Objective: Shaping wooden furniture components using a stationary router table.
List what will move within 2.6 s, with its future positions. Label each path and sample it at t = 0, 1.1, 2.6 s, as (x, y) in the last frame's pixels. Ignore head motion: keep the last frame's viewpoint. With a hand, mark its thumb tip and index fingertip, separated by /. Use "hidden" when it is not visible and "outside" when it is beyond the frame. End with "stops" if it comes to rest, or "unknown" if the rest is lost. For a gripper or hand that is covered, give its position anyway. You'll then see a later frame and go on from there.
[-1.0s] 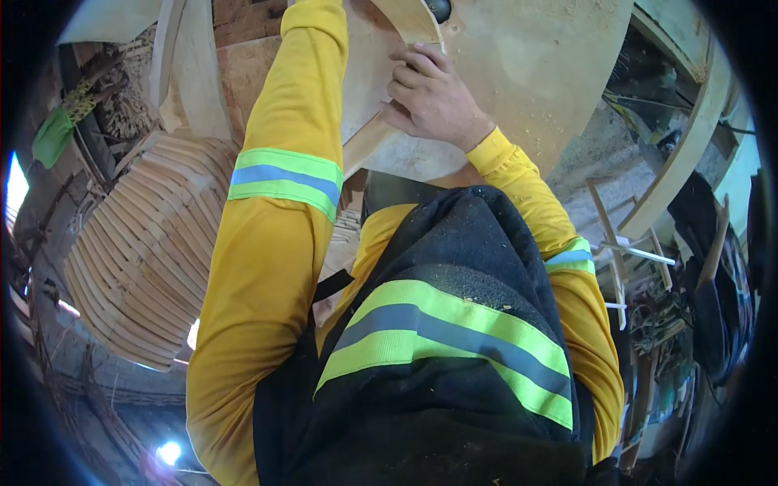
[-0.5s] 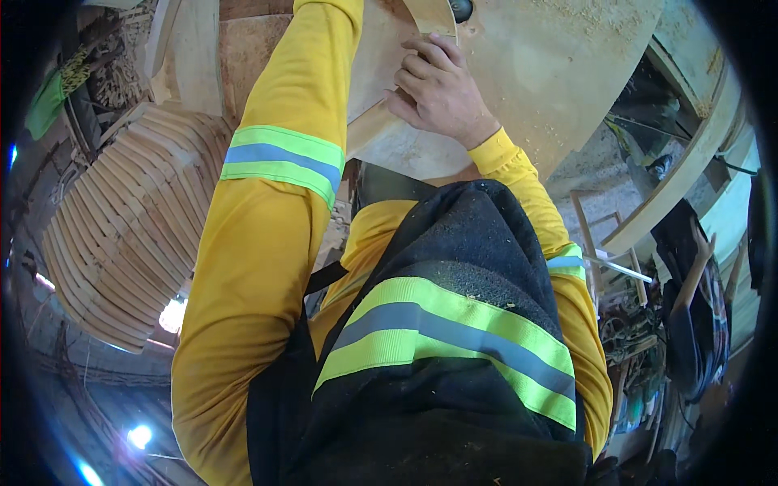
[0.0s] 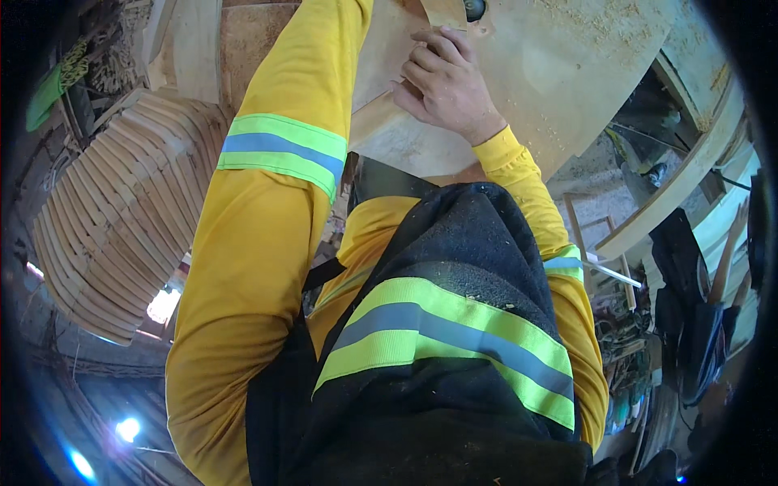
curved wooden furniture piece: (447, 17) (451, 14) (429, 15)
right hand: (397, 85)/(413, 76) (396, 81)/(414, 72) (373, 78)/(383, 67)

